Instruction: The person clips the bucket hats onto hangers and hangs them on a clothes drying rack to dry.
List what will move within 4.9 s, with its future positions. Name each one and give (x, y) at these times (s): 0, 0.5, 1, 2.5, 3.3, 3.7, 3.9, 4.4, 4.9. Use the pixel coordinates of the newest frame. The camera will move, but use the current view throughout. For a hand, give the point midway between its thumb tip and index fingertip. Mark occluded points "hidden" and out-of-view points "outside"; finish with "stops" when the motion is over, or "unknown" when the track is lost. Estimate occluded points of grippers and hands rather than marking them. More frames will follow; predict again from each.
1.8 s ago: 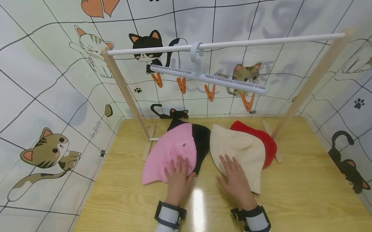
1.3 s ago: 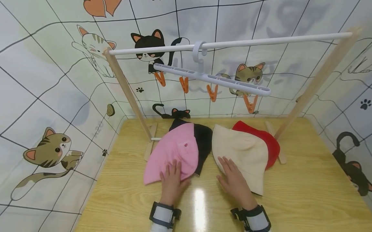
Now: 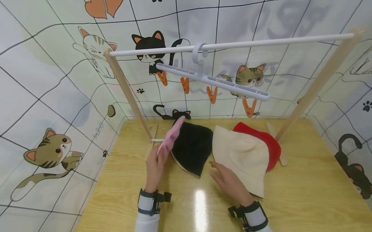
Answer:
pink bucket hat: (169, 142) (162, 139) (160, 138) (157, 143) (158, 145) (159, 141) (157, 140) (160, 136) (163, 133)
left hand: (165, 148) (157, 134) (153, 135) (146, 139) (147, 141) (147, 137) (144, 134) (149, 126) (153, 122)
right hand: (212, 168) (197, 159) (187, 153) (169, 82) (162, 79) (160, 83) (159, 86) (155, 89) (155, 89)

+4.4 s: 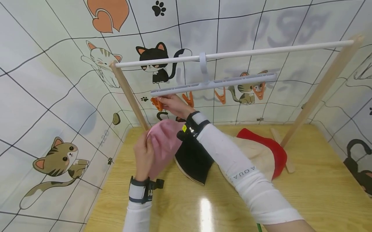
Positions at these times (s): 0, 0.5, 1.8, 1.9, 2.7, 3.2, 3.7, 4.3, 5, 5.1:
pink bucket hat: (163, 142) (166, 140) (163, 138) (163, 137) (162, 137) (164, 138) (167, 137) (169, 138) (173, 147) (173, 146)
pale blue hanger with orange clips: (207, 85) (208, 85) (203, 89) (203, 88) (202, 83) (200, 85) (199, 81) (200, 80) stops
left hand: (153, 133) (157, 128) (154, 121) (153, 120) (152, 120) (153, 126) (157, 125) (157, 122) (161, 122) (161, 121)
right hand: (158, 96) (158, 97) (153, 103) (153, 103) (158, 108) (165, 116) (177, 120) (184, 125) (189, 130) (189, 131)

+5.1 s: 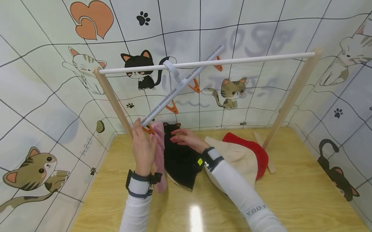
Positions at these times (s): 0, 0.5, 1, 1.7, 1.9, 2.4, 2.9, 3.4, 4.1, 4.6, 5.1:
black bucket hat: (181, 162) (181, 162) (181, 162) (181, 162) (186, 151) (183, 152) (184, 153) (181, 152) (176, 151) (176, 145) (179, 138)
left hand: (147, 127) (159, 129) (184, 141) (201, 154) (203, 156) (200, 161) (195, 161) (190, 160) (183, 158) (175, 155) (166, 151)
right hand: (176, 135) (182, 137) (193, 140) (210, 138) (214, 139) (217, 141) (219, 143) stops

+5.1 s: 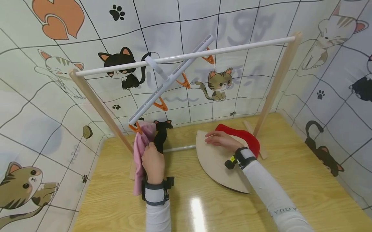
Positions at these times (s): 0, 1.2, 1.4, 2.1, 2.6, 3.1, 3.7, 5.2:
black bucket hat: (160, 139) (169, 142) (171, 142) (179, 146) (181, 147) (181, 147) (182, 145) (178, 137)
left hand: (157, 150) (160, 140) (162, 140) (170, 143) (173, 145) (172, 144) (175, 144) (169, 129)
right hand: (210, 138) (208, 138) (205, 136) (181, 106) (163, 97) (160, 99) (165, 99) (164, 99)

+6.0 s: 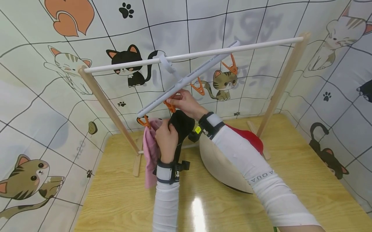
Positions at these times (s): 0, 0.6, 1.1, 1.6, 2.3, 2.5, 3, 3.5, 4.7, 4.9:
black bucket hat: (181, 130) (181, 130) (181, 130) (180, 130) (174, 128) (171, 129) (167, 132) (167, 133) stops
pale blue hanger with orange clips: (183, 82) (182, 82) (182, 82) (184, 81) (174, 80) stops
left hand: (172, 122) (171, 118) (170, 117) (169, 118) (163, 118) (159, 119) (157, 121) (158, 119) (196, 134) (200, 139)
right hand: (169, 97) (169, 98) (169, 98) (170, 99) (183, 109) (183, 113) (187, 119) (193, 123) (209, 115) (212, 116)

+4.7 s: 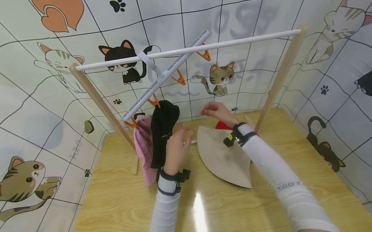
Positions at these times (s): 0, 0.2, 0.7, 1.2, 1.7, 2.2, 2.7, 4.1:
cream bucket hat: (225, 155) (225, 155) (225, 155) (225, 155) (226, 151) (217, 151) (210, 152) (206, 152)
left hand: (193, 131) (197, 135) (225, 153) (250, 172) (255, 186) (243, 181) (235, 180) (232, 158)
right hand: (206, 111) (209, 112) (218, 116) (222, 118) (225, 121) (224, 123) (223, 125) (224, 129)

